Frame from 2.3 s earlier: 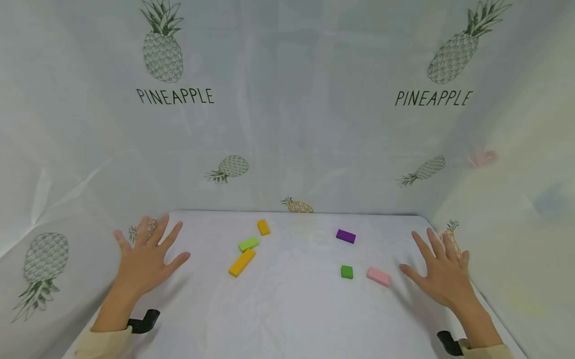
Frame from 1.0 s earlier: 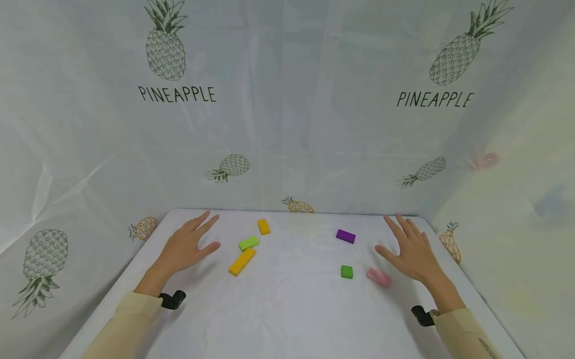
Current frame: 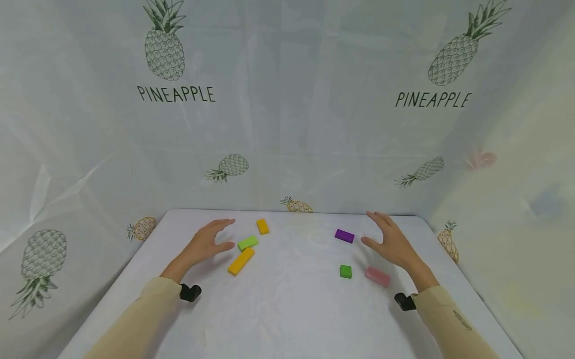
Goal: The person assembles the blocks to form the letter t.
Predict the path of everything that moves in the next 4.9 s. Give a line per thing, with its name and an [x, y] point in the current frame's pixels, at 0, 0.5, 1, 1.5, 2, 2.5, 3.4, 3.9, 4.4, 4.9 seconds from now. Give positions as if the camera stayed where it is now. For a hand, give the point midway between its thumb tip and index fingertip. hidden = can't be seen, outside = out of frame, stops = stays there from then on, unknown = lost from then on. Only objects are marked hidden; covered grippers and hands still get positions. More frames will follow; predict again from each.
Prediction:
left hand: [233, 235] [241, 241] [246, 244] stops
right hand: [369, 229] [365, 229] [361, 228] [357, 228] [352, 230] [350, 234] [350, 240] stops

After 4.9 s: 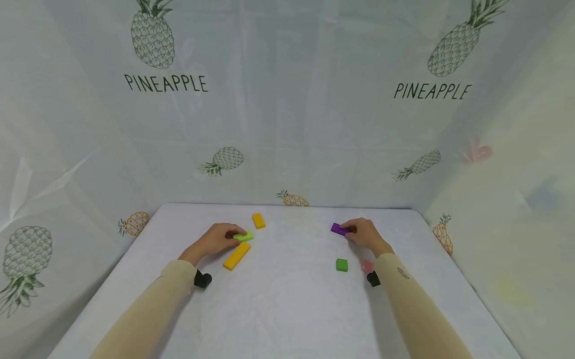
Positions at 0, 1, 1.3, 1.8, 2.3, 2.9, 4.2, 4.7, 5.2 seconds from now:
light green block: [243, 236] [257, 236] [265, 241] [276, 247] [284, 254] [288, 258] stops
left hand: [242, 241] [255, 240] [264, 245] [274, 252] [282, 258] [288, 263] stops

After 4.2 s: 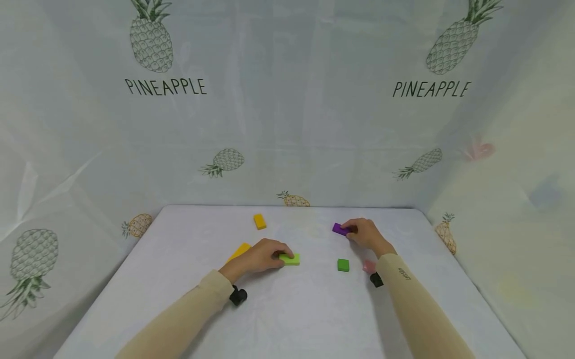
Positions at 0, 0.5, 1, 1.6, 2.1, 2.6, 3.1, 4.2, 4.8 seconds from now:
purple block: [341, 229] [342, 230] [341, 230] [337, 233] [333, 236] [326, 245] [321, 252] [311, 258] [310, 259]
right hand: [347, 233] [347, 234] [347, 234] [344, 237] [340, 242] [333, 252] [326, 258] [317, 263] [315, 264]

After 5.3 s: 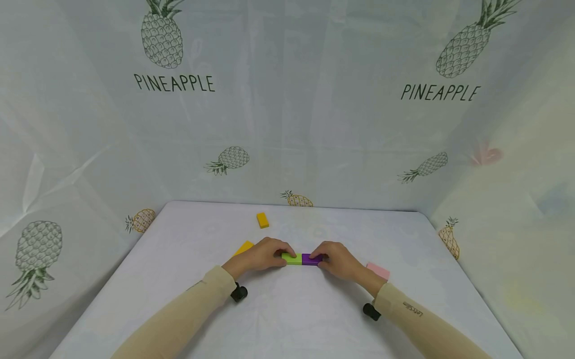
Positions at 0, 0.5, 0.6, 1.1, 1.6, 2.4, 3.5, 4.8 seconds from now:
left hand: [292, 264] [292, 264] [292, 264] [292, 264] [292, 265] [291, 258] [266, 226] [263, 226]

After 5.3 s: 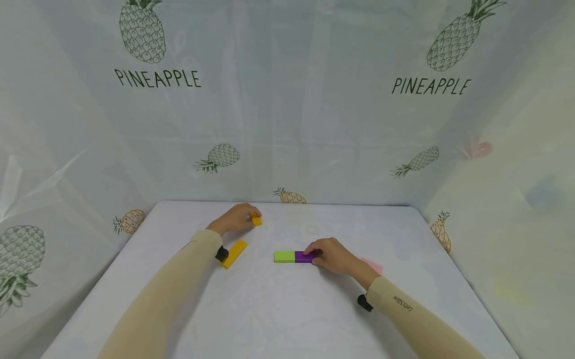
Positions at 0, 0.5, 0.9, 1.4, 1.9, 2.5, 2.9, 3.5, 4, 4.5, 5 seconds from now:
short yellow block: [256, 219] [257, 220] [262, 222] [271, 228] [281, 235] [289, 239] [292, 242] stops
left hand: [256, 224] [258, 225] [264, 226] [273, 232] [284, 238] [291, 243] [295, 247] stops

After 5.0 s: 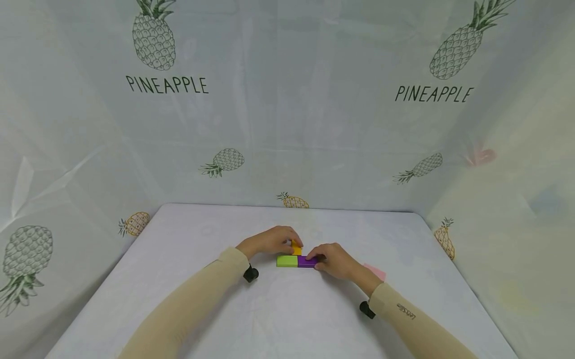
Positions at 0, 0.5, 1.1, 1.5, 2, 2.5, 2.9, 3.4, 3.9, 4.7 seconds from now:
left hand: [299, 252] [300, 253] [300, 253] [300, 252] [293, 247] [273, 244] [258, 246] [243, 252] [235, 263] [235, 266]

